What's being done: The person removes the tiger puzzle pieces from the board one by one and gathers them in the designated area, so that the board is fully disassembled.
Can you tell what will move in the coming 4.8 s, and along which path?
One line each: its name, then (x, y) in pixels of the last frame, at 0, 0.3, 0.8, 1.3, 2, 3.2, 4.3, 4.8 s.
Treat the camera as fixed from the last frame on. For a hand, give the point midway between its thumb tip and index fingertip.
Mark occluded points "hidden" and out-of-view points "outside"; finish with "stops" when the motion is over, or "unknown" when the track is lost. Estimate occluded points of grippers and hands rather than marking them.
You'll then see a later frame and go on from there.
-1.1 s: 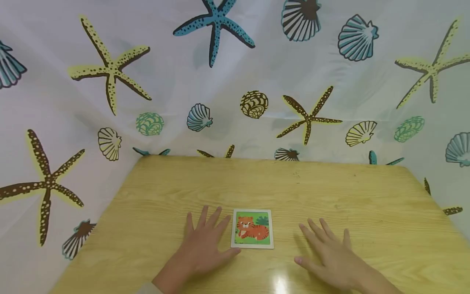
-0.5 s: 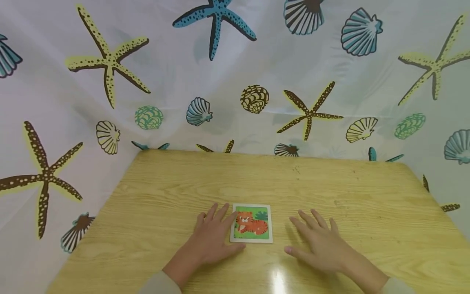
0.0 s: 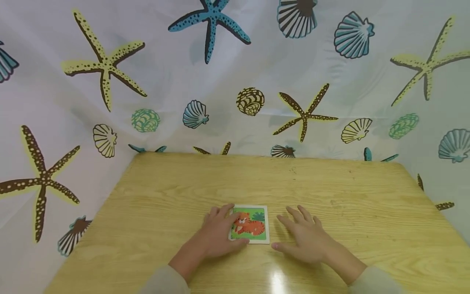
right hand: (259, 220) (255, 219) (248, 217) (246, 216) (246, 214) (245, 212) (245, 212) (245, 208)

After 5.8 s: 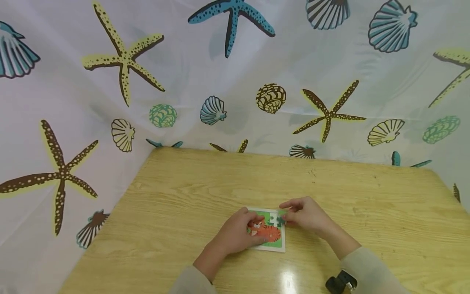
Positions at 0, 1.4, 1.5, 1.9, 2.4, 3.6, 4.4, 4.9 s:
green and teal leaf puzzle piece: (281, 217) (290, 217) (291, 217) (293, 217) (294, 218) (292, 220) hidden hidden
right hand: (264, 206) (275, 205) (277, 205) (278, 207) (279, 210) (273, 209) (262, 217) (260, 219)

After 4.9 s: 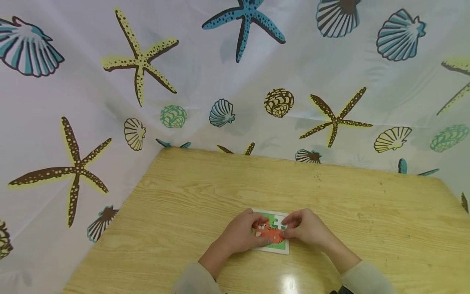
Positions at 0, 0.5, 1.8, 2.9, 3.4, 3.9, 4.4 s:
orange puzzle piece with teal tips: (280, 233) (280, 233) (280, 230) (289, 222) (296, 223) (300, 224) (309, 221)
right hand: (265, 221) (265, 223) (267, 217) (276, 212) (281, 211) (284, 212) (293, 210)

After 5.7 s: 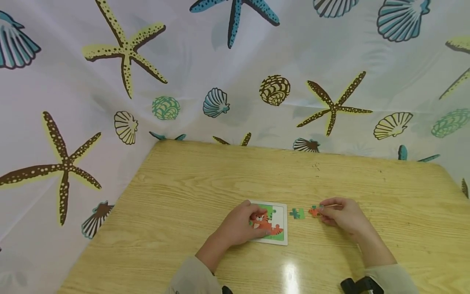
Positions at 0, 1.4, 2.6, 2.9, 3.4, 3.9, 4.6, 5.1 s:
right hand: (298, 201) (298, 202) (279, 202) (275, 203) (267, 208) (264, 212) (260, 219) (260, 219)

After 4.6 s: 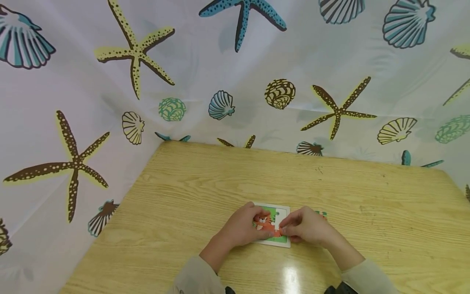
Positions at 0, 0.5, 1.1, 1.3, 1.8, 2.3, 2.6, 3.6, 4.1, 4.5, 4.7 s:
orange and green corner puzzle piece: (281, 237) (281, 237) (281, 234) (281, 233) (281, 233) (286, 232) (290, 230) (303, 220) (308, 219) (313, 217) (314, 216)
right hand: (264, 221) (264, 221) (265, 221) (265, 222) (265, 220) (270, 218) (273, 215) (285, 207) (290, 207) (294, 205) (295, 204)

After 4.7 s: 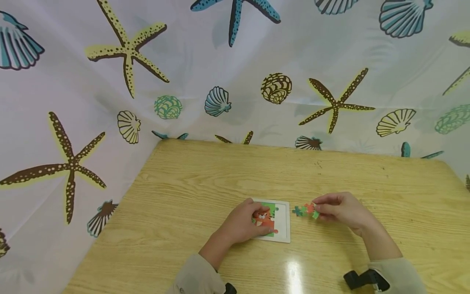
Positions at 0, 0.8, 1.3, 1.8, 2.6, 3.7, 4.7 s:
orange and green corner puzzle piece: (313, 211) (322, 207) (329, 206) (336, 205) (341, 210) (340, 213) (338, 212)
right hand: (293, 199) (301, 196) (308, 195) (314, 194) (318, 198) (318, 200) (315, 194)

